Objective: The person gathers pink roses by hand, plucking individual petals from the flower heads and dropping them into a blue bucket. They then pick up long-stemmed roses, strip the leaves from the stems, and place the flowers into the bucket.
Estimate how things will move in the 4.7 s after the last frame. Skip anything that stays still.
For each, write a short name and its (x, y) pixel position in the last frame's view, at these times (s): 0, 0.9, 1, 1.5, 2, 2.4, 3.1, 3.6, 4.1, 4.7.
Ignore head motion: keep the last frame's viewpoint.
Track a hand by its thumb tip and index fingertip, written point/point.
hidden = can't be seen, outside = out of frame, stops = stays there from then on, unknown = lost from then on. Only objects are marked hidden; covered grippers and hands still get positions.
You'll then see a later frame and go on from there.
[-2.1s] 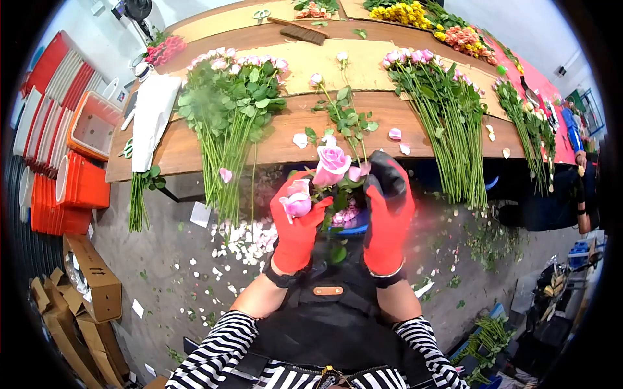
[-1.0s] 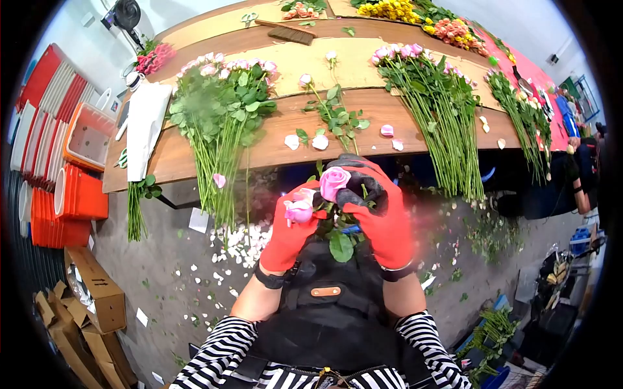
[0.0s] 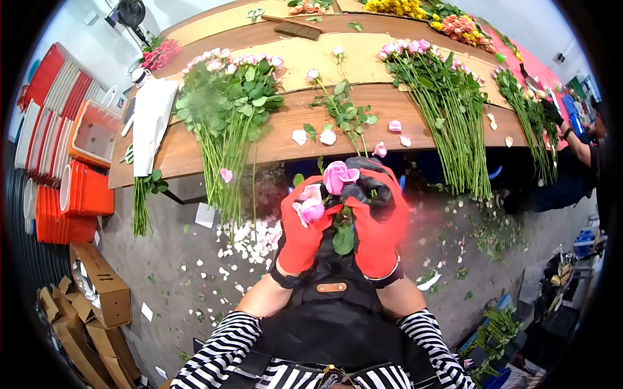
bunch of pink roses: (327, 197) (265, 183) (263, 178) (254, 158) (256, 138) (297, 149) (264, 155) (270, 176) (292, 184) (287, 196)
leafy long-stemmed pink rose: (335, 111) (346, 118) (354, 111) (362, 101) (299, 146) (323, 149) (295, 164) (301, 181) (311, 185) (308, 186)
left hand: (333, 211)/(325, 180) (273, 180)/(270, 164) (267, 172)/(269, 157) (263, 146)/(263, 132) (255, 124)/(257, 111) (299, 146)/(296, 134) (260, 161)/(258, 147) (266, 175)/(268, 153) (294, 198)/(296, 181) (264, 193)/(268, 183)
right hand: (346, 198)/(358, 172) (371, 180)/(383, 166) (380, 174)/(387, 164) (403, 173)/(408, 160) (370, 223)/(374, 204) (321, 193)/(347, 143) (376, 206)/(382, 176) (369, 183)/(362, 178) (369, 184)/(363, 184) (350, 186)/(349, 183)

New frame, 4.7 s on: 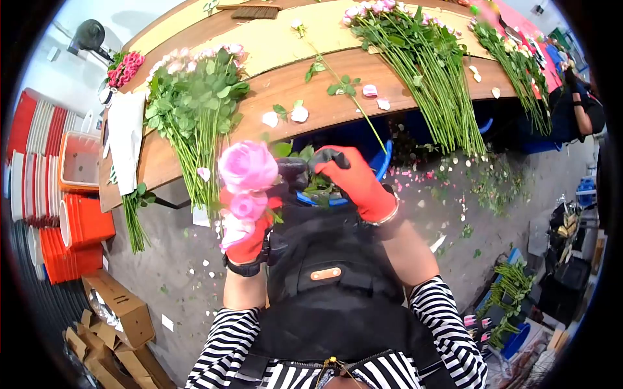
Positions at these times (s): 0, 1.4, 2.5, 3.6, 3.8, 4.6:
bunch of pink roses: (261, 185) (212, 179) (222, 162) (206, 179) (245, 183) (273, 174)
leafy long-stemmed pink rose: (282, 169) (270, 159) (266, 142) hidden hidden hidden
left hand: (237, 186)/(239, 175) (199, 166)/(206, 140) (224, 167)/(216, 146) (234, 196)/(212, 167) (262, 204)/(237, 175) (293, 194)/(268, 168)
right hand: (322, 163)/(321, 160) (291, 173)/(296, 157) (325, 208)/(335, 186) (209, 196)/(199, 136) (261, 194)/(248, 151) (317, 154)/(312, 136)

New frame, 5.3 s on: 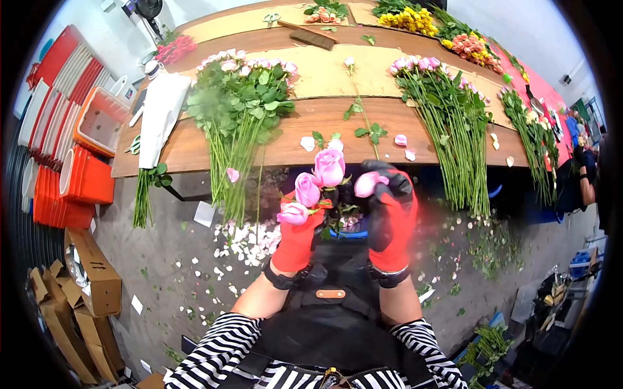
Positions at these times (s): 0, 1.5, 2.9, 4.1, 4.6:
bunch of pink roses: (313, 192) (328, 202) (326, 203) (265, 155) (256, 129)
slender long-stemmed pink rose: (363, 114) (363, 114) (363, 114) (359, 107) (313, 160)
left hand: (327, 208)/(322, 193) (332, 224)/(323, 197) (340, 216)/(337, 189) (275, 147)/(275, 133) (256, 126)/(260, 110)
right hand: (379, 189)/(379, 172) (369, 193)/(366, 181) (355, 208)/(371, 179) (394, 196)/(392, 190) (387, 242)/(391, 231)

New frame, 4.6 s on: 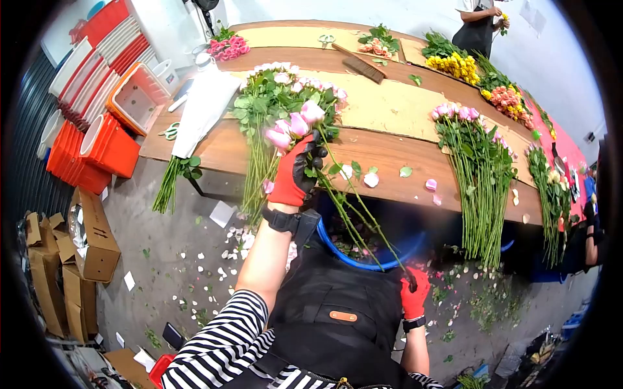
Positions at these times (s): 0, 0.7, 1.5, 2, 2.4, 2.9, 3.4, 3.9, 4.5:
bunch of pink roses: (310, 151) (368, 228) (375, 231) (366, 224) (372, 229) (366, 223) (373, 232) (364, 220) (365, 241)
left hand: (311, 148)/(317, 134) (378, 245)/(376, 210) (382, 255)/(382, 224) (372, 246)/(370, 219) (383, 249)/(378, 223) (373, 248)/(370, 219) (383, 250)/(378, 228) (372, 240)/(371, 220) (375, 249)/(377, 227)
right hand: (402, 279)/(408, 269) (398, 237)/(423, 215) (412, 239)/(423, 222) (412, 234)/(427, 216) (406, 238)/(417, 222) (421, 226)/(427, 212) (416, 236)/(418, 226) (422, 227)/(430, 205) (414, 240)/(403, 229)

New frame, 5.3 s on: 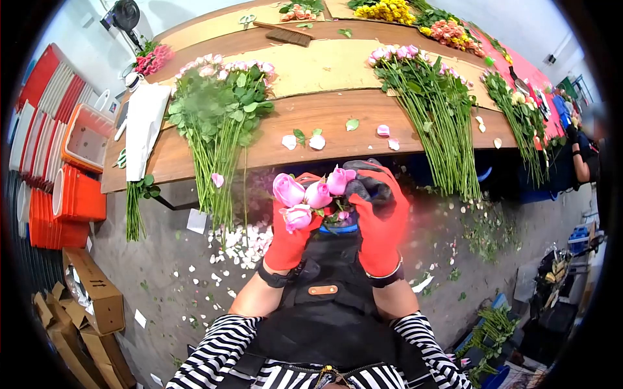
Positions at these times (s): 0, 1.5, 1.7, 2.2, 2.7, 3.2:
bunch of pink roses: (312, 196) (299, 193) (317, 205) (336, 208) (341, 196) (296, 162)
left hand: (326, 210)/(318, 182) (314, 205)/(301, 181) (334, 214)/(321, 189) (355, 223)/(333, 198) (362, 214)/(350, 190) (318, 185)/(322, 173)
right hand: (347, 197)/(359, 175) (356, 197)/(369, 174) (357, 203)/(373, 180) (383, 209)/(404, 197) (376, 215)/(397, 211) (367, 183)/(393, 161)

